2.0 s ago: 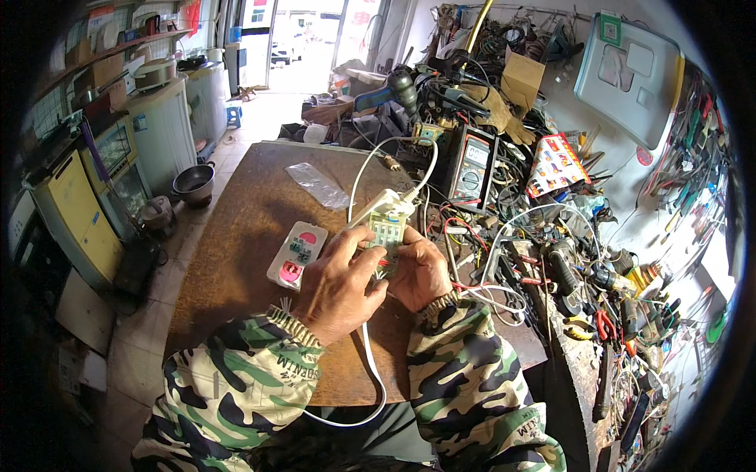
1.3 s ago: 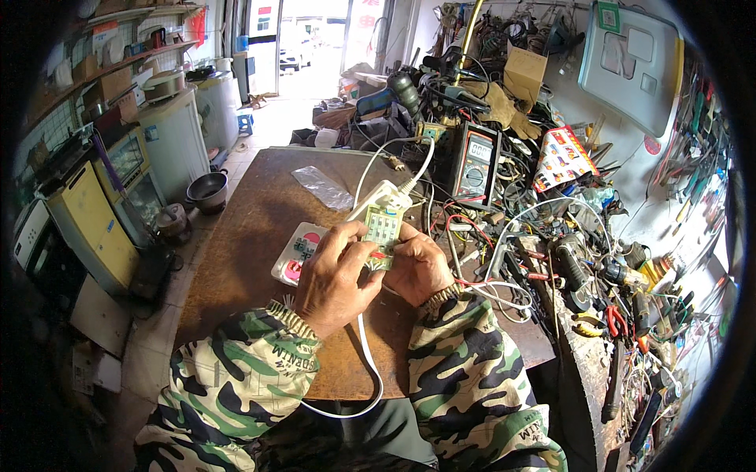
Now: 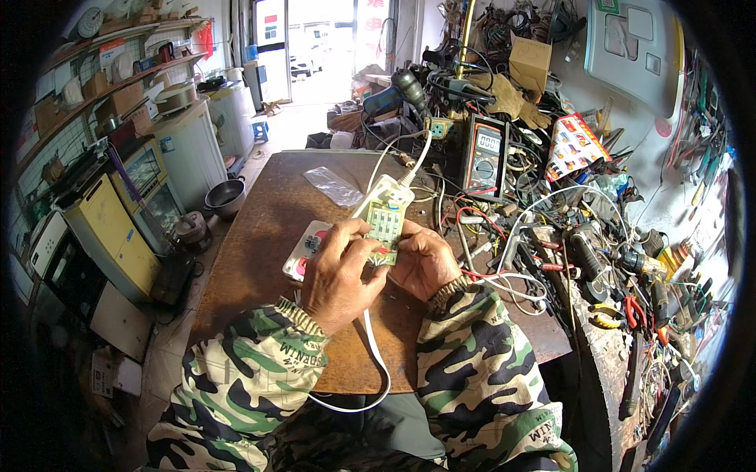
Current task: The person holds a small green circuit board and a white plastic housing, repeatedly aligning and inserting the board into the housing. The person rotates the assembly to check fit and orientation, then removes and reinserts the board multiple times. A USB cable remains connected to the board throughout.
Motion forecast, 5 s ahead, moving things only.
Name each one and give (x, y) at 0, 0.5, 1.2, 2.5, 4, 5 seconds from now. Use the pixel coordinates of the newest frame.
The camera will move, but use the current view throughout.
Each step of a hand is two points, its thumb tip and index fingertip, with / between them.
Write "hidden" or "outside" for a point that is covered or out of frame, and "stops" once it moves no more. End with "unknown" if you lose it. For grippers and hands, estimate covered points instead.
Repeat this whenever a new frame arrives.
small green circuit board: (384, 232) (383, 233) (382, 232) (378, 233) (364, 218) (364, 223)
white cable with strain relief: (377, 356) (377, 355) (378, 354) (380, 353) (379, 341) (386, 341)
left hand: (381, 268)/(376, 244) (380, 268)/(374, 237) (379, 267)/(372, 232) (385, 268)/(375, 238) (365, 245)/(367, 228) (359, 250)/(368, 233)
right hand: (403, 249)/(373, 219) (404, 247)/(374, 219) (403, 248)/(373, 220) (399, 244)/(376, 229) (390, 234)/(384, 219) (403, 224)/(396, 219)

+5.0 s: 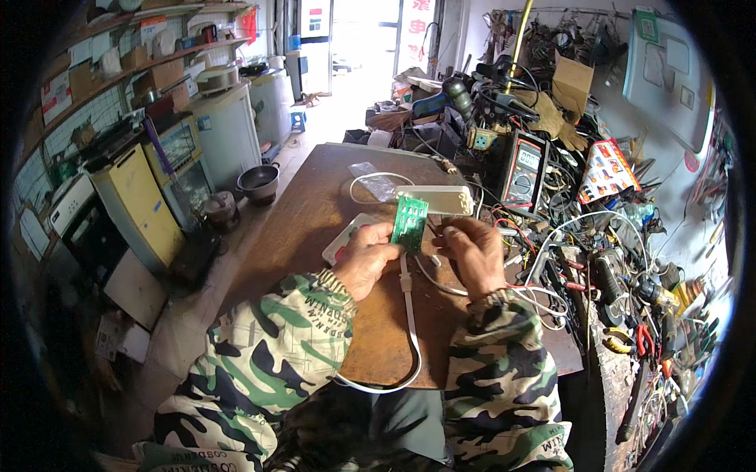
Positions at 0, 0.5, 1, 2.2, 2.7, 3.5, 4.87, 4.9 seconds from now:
small green circuit board: (410, 223) (418, 224) (426, 224) (417, 227) stops
white cable with strain relief: (415, 339) (427, 336) (434, 340) (412, 340) stops
right hand: (448, 228)/(441, 222) outside/(575, 470) outside/(478, 465) (432, 236)/(429, 241) stops

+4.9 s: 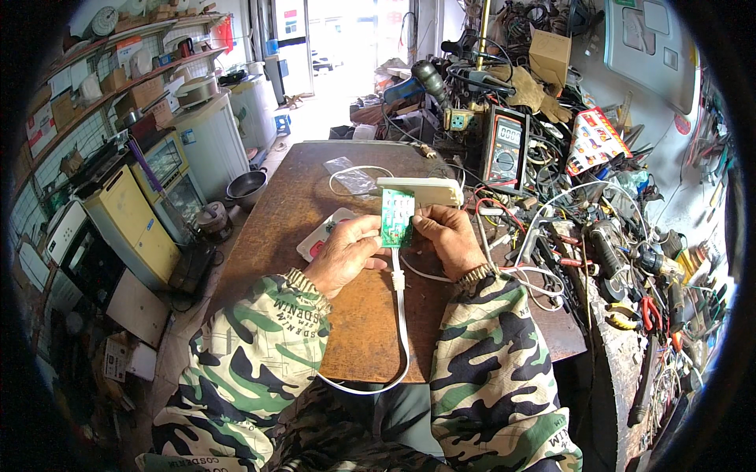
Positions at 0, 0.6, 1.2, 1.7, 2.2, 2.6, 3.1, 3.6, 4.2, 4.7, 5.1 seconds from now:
left hand: (383, 238)/(396, 225) (387, 235)/(399, 227) (390, 244)/(400, 227) (381, 231)/(393, 228) (380, 226)/(388, 218) (379, 221)/(386, 218) (381, 219)/(389, 218) (378, 222)/(386, 220) (377, 222)/(386, 219) (379, 222)/(386, 221) (383, 224)/(391, 221)

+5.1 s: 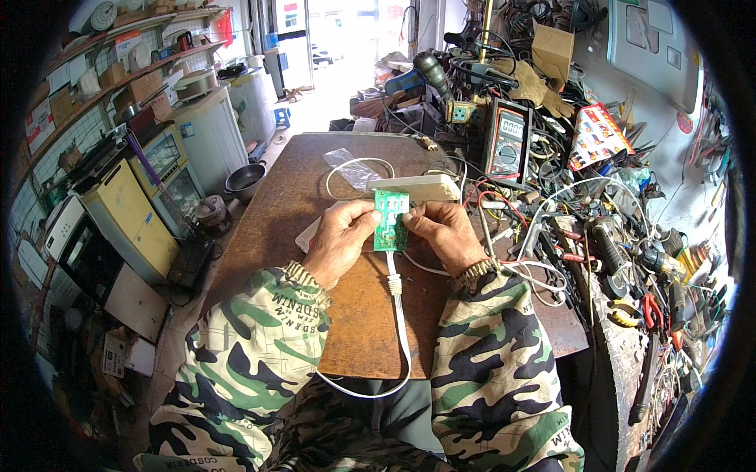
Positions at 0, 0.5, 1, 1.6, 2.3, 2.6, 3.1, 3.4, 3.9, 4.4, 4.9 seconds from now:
left hand: (380, 217)/(387, 214) (382, 219)/(390, 216) (381, 217)/(390, 215) (378, 216)/(386, 214) (375, 215)/(386, 210) (378, 217)/(386, 211) (380, 232)/(387, 211) (380, 236)/(389, 210) (379, 235)/(389, 212) (377, 217)/(385, 212) (375, 213)/(381, 206)
right hand: (405, 218)/(406, 227) (399, 214)/(403, 224) (396, 220)/(405, 226) (393, 226)/(402, 225) (405, 217)/(401, 224) (407, 216)/(405, 226) (405, 216)/(402, 222) (406, 216)/(402, 223) (404, 216)/(402, 224) (404, 219)/(403, 223) (388, 245)/(387, 227)

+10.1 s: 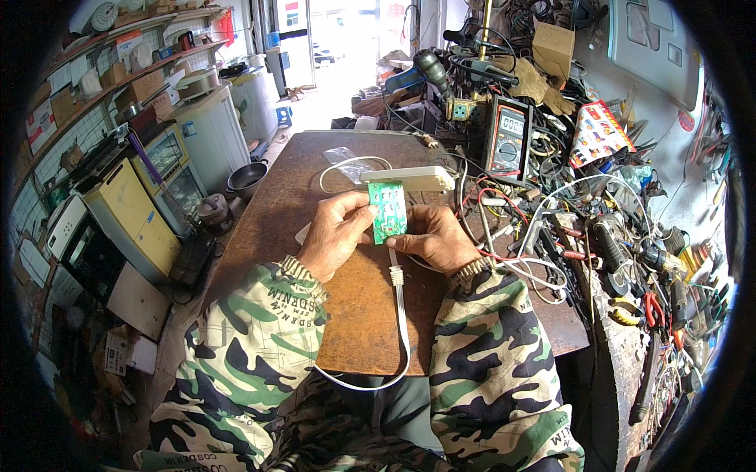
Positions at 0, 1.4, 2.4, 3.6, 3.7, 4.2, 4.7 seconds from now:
right hand: (389, 244)/(388, 226) (377, 245)/(375, 225) (379, 243)/(406, 215) (376, 243)/(400, 212) (376, 242)/(401, 213) (376, 243)/(400, 214) (375, 244)/(402, 207)

